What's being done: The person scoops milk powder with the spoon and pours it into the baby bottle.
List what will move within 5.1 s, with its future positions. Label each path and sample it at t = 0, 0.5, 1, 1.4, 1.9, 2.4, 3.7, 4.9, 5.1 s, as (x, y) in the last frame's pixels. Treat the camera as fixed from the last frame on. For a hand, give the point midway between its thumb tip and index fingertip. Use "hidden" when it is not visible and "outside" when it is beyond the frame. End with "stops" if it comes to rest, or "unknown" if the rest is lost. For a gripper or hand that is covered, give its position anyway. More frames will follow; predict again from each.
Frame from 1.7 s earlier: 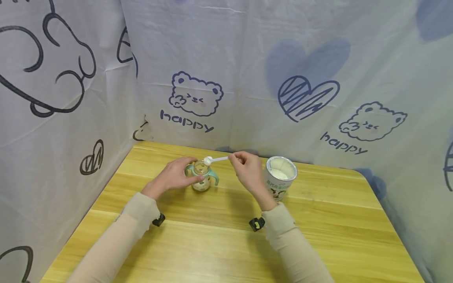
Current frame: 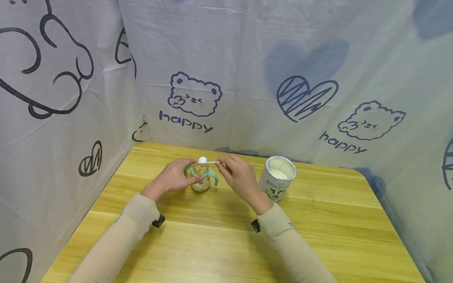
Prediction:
white plastic measuring spoon: (210, 162) (209, 164) (208, 164) (210, 162) (216, 160) (225, 156) (272, 156) (285, 165) (286, 165)
left hand: (200, 168) (200, 168) (200, 167) (200, 167) (200, 167) (203, 165) (248, 159) (269, 165) (270, 165)
right hand: (216, 163) (215, 166) (215, 167) (220, 161) (227, 157) (237, 154) (284, 156) (297, 164) (297, 165)

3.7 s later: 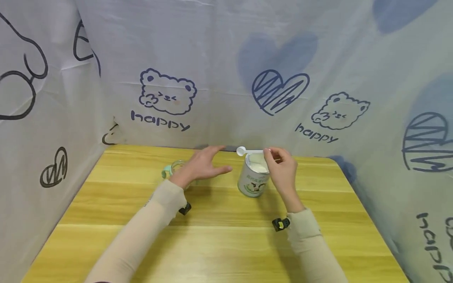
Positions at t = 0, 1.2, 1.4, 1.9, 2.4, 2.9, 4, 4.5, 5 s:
white plastic measuring spoon: (251, 152) (264, 159) (265, 159) (264, 161) (263, 163) (264, 166) (262, 166) (263, 165) (265, 162)
left hand: (227, 156) (248, 160) stops
right hand: (262, 150) (274, 158) (275, 159) (271, 161) (266, 161) (266, 162) (264, 167) (264, 167) (268, 164)

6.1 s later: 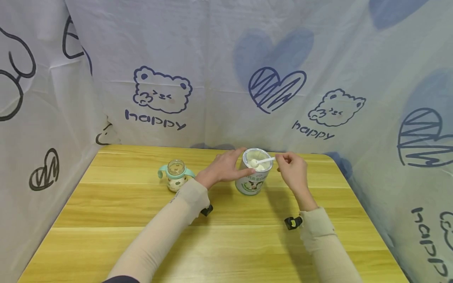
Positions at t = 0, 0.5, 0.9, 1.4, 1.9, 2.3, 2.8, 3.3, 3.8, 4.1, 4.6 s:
white plastic measuring spoon: (263, 160) (265, 161) (266, 156) (263, 151) (248, 149) (235, 148) (220, 148) (208, 150) (197, 152) (192, 155) (188, 158)
left hand: (248, 158) (247, 158) (246, 156) (240, 154) (226, 151) (214, 152) (197, 155) (185, 160) (178, 165) (177, 168) (176, 169)
right hand: (274, 156) (276, 158) (278, 155) (274, 151) (261, 147) (248, 145) (233, 145) (221, 145) (209, 148) (205, 150) (201, 152)

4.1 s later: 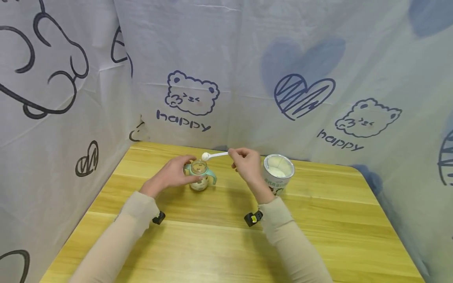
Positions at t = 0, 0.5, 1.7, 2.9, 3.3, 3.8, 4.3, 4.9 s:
white plastic measuring spoon: (215, 155) (212, 158) (209, 158) (205, 162) stops
right hand: (228, 151) (224, 153) (217, 155) (213, 164) (213, 165) (212, 169) stops

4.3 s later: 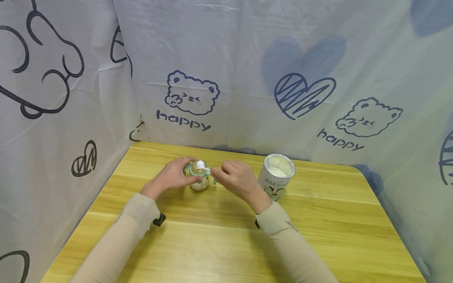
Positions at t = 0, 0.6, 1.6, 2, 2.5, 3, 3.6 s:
white plastic measuring spoon: (205, 167) (206, 165) (232, 155) (252, 152) (273, 153) (284, 159) (284, 168)
right hand: (213, 171) (215, 170) (244, 151) (265, 150) (285, 153) (295, 159) (291, 164)

